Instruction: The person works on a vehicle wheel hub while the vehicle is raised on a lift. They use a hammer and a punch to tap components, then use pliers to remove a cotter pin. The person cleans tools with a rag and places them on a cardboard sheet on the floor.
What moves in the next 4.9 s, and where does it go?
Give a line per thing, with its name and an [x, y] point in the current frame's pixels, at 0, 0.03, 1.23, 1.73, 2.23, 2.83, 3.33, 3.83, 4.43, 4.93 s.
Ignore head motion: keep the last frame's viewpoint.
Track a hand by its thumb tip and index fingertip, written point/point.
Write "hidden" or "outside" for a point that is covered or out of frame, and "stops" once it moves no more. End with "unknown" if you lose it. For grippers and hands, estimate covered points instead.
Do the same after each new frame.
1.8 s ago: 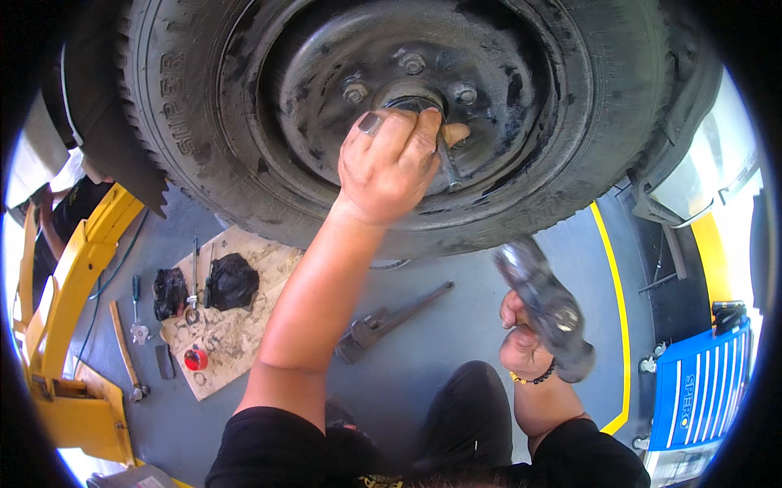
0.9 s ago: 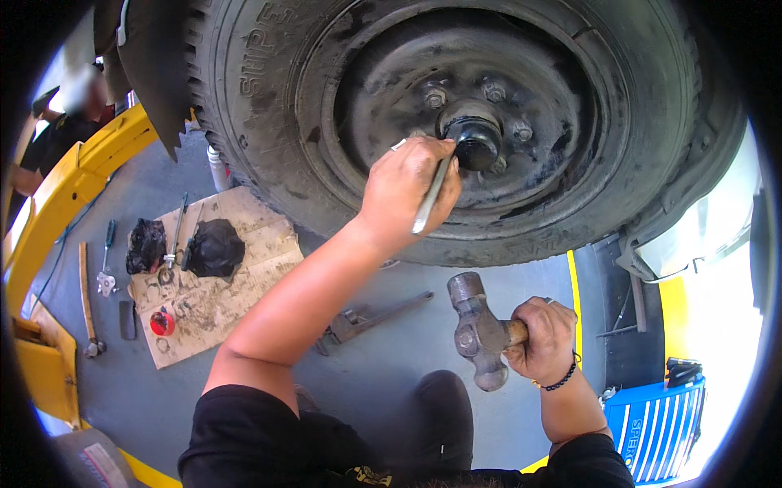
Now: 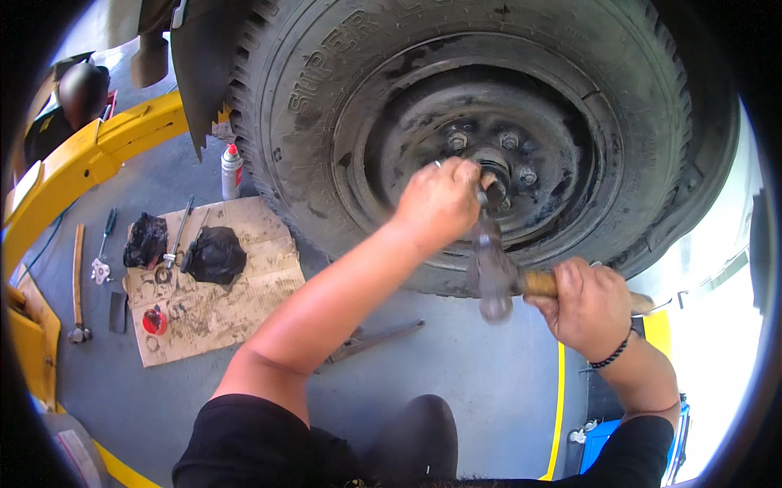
ball-peen hammer with wooden handle: [552, 285] [550, 280] [542, 310] [559, 269] [396, 412] [525, 311] [516, 253] [534, 234] [441, 342] [297, 344]
steel punch: [481, 198] [483, 187] [486, 229] [484, 222] [317, 288] [222, 324] stops
left hand: [479, 186]/[475, 164] [476, 181]/[472, 159] [468, 223]/[474, 207] [474, 225]/[483, 203] [305, 352]/[297, 354] [222, 328]/[215, 328] [212, 332]/[205, 331] [211, 332]/[204, 334] [214, 336]/[209, 335] [214, 335]/[210, 337]
right hand: [535, 312]/[560, 292] [536, 297]/[561, 280] [546, 319]/[550, 303] [556, 297]/[567, 284] [386, 419]/[395, 413] [538, 325]/[504, 302] [511, 257]/[498, 261] [540, 222]/[520, 245] [434, 351]/[431, 348] [275, 341]/[283, 328]

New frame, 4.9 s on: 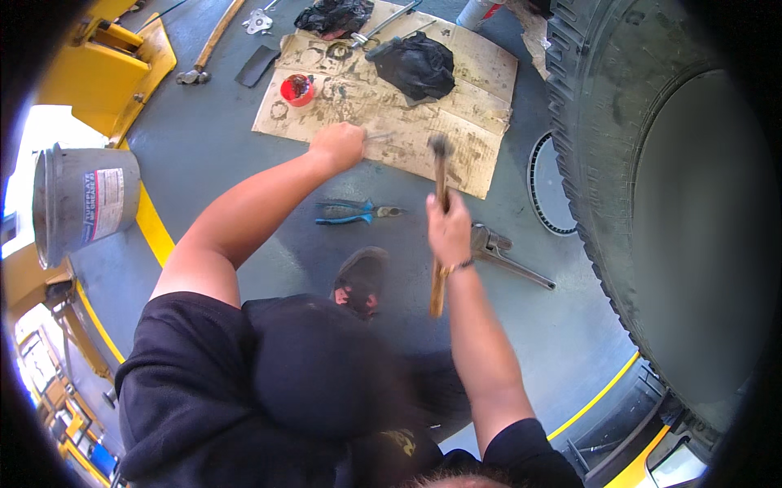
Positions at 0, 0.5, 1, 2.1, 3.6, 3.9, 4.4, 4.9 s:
ball-peen hammer with wooden handle: [441, 213] [441, 146] stops
steel punch: [371, 137] [351, 150] hidden [349, 112] hidden hidden [367, 96] [367, 96]
blue-handled pliers: [360, 212] [360, 212] [362, 212] [335, 84] stops
large pipe wrench: [500, 254] [492, 252] [483, 258] [387, 130] stops
vehicle wheel with tire: [684, 220] [684, 220] [684, 220] [684, 220] [728, 203] [735, 236] [710, 154] [710, 154]
left hand: [362, 143]/[355, 144] [344, 159]/[339, 157] [346, 230]/[347, 207] [352, 126]/[339, 122] unknown
right hand: [429, 196]/[443, 189] [505, 271]/[515, 245] [485, 290]/[497, 276] [397, 166]/[409, 159] unknown

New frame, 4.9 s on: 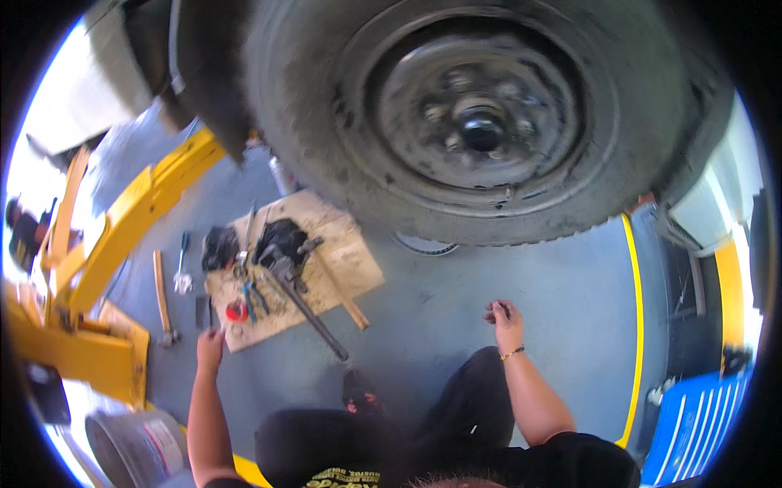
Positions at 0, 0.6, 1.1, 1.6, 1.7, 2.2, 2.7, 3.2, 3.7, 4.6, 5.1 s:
left hand: [223, 329]/[222, 331] [280, 373]/[270, 377] [340, 445]/[325, 448] [288, 452]/[288, 472] [295, 454]/[293, 473] [302, 468]/[301, 485] [297, 464]/[296, 482] unknown
right hand: [495, 303]/[492, 302] [329, 302]/[324, 285] [307, 372]/[293, 359] [291, 359]/[274, 347] [296, 362]/[278, 349] [298, 372]/[281, 359] [295, 368]/[275, 355] [295, 372]/[273, 358] [298, 370]/[279, 357] [174, 311]/[168, 314] [212, 299]/[211, 301]

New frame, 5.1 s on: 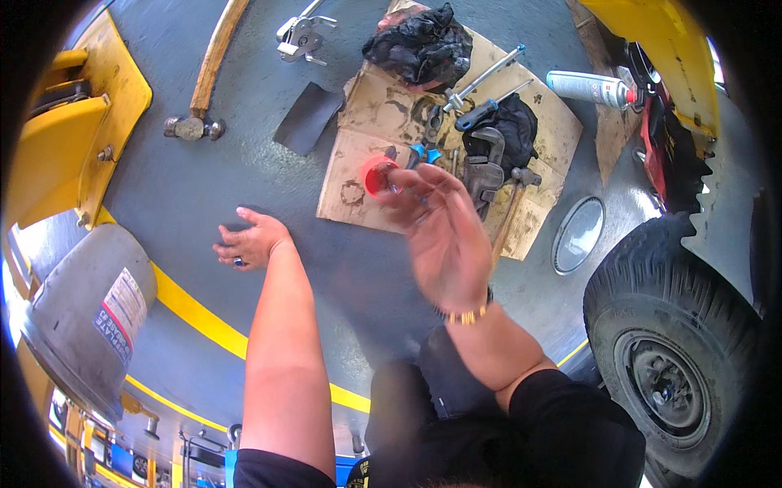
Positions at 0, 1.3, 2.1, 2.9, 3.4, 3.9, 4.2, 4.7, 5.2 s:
black rag: [507, 132] [496, 117] [510, 131] [504, 156] [499, 150] [558, 167] [475, 191] [497, 186] [460, 173]
screwdriver with black and blue handle: [487, 107] [487, 107] [486, 101] [488, 169] [485, 230] [497, 210] [506, 206] [523, 199] [483, 154]
left hand: [243, 207]/[221, 224] [252, 215]/[226, 202] [464, 120]/[449, 118] [471, 216]/[464, 204] [484, 239]/[458, 225] [472, 255]/[452, 240] [461, 253]/[461, 232] [475, 238]/[454, 206] [441, 219]/[461, 199]
right hand: [400, 214]/[379, 195] [497, 139]/[500, 116] [515, 143]/[521, 134] [533, 160]/[511, 137] [541, 132]/[498, 136] [581, 149]/[560, 135] [503, 183]/[479, 174] [543, 172]/[502, 152] [493, 167]/[443, 141]

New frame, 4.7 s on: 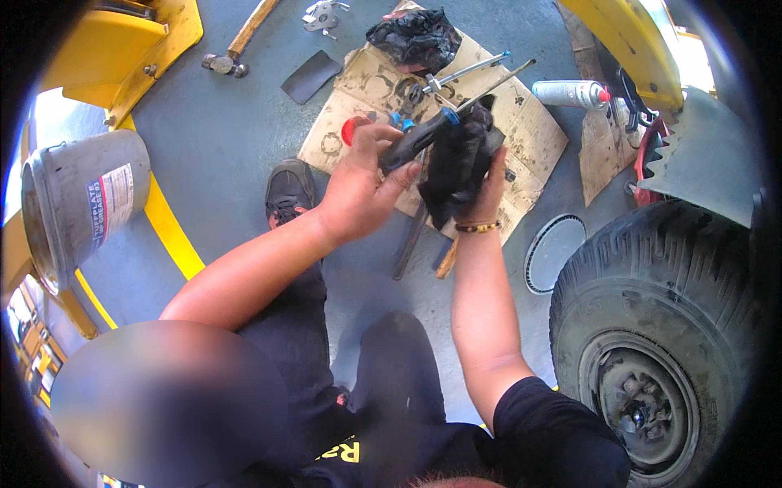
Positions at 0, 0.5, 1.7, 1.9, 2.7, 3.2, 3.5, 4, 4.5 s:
blue-handled pliers: [401, 123] [401, 123] [401, 123] [401, 123] [401, 123] [401, 123] [395, 135] [412, 237] [373, 232]
black rag: [462, 159] [417, 123] [277, 434] [329, 354] [431, 339] [430, 315] [434, 283] [413, 217] [379, 250]
screwdriver with black and blue handle: [450, 117] [427, 91] [222, 456] hidden hidden hidden hidden hidden hidden
left hand: [415, 166]/[399, 135] [389, 150]/[406, 129] outside unknown
right hand: [505, 148]/[468, 127] [445, 117]/[405, 93] [277, 455]/[255, 418] [303, 363]/[287, 336] [463, 326]/[438, 319] [456, 307]/[433, 294] [466, 276]/[444, 257] [428, 218]/[420, 197] [372, 243]/[377, 223]

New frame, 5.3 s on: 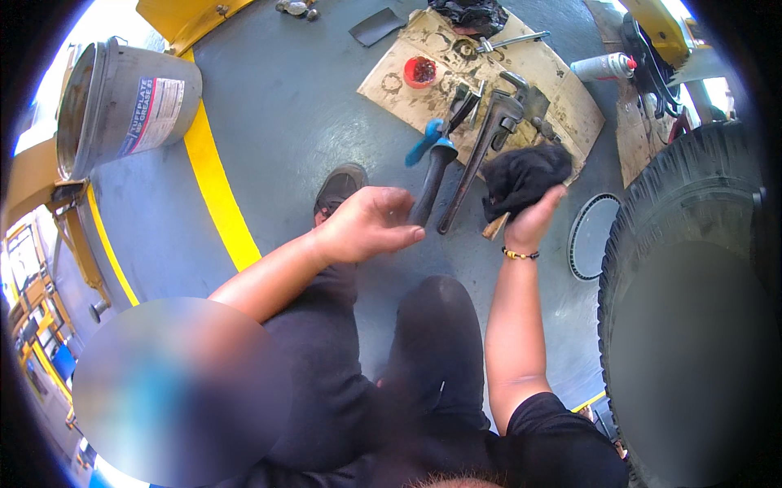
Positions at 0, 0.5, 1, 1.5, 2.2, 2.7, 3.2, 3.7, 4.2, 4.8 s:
steel punch: [477, 104] [477, 104] [477, 104] [477, 104] [477, 104] [477, 104] [477, 104] [477, 104] [477, 104] [459, 91]
blue-handled pliers: [439, 144] [429, 136] [410, 142] [427, 143] [412, 115] [420, 109] [421, 145] [408, 128] [291, 126] [341, 142]
black rag: [525, 178] [480, 118] [551, 136] [447, 122] [422, 156] [442, 169] [445, 184] [401, 173] [414, 255] [453, 121]
left hand: [418, 237]/[407, 229] [418, 206]/[414, 182] [382, 182]/[402, 207] [382, 166]/[400, 195] [417, 206]/[398, 200] [390, 127]/[380, 130] [391, 166]/[396, 190] [377, 173]/[377, 149] [293, 148]/[301, 148] [360, 164]/[362, 133]
right hand: [554, 183]/[531, 162] [493, 93]/[480, 97] [589, 135]/[559, 107] [474, 90]/[450, 92] [447, 143]/[436, 130] [454, 137]/[432, 127] [440, 175]/[461, 160] [410, 147]/[397, 141] [406, 239]/[409, 219] [453, 111]/[465, 112]

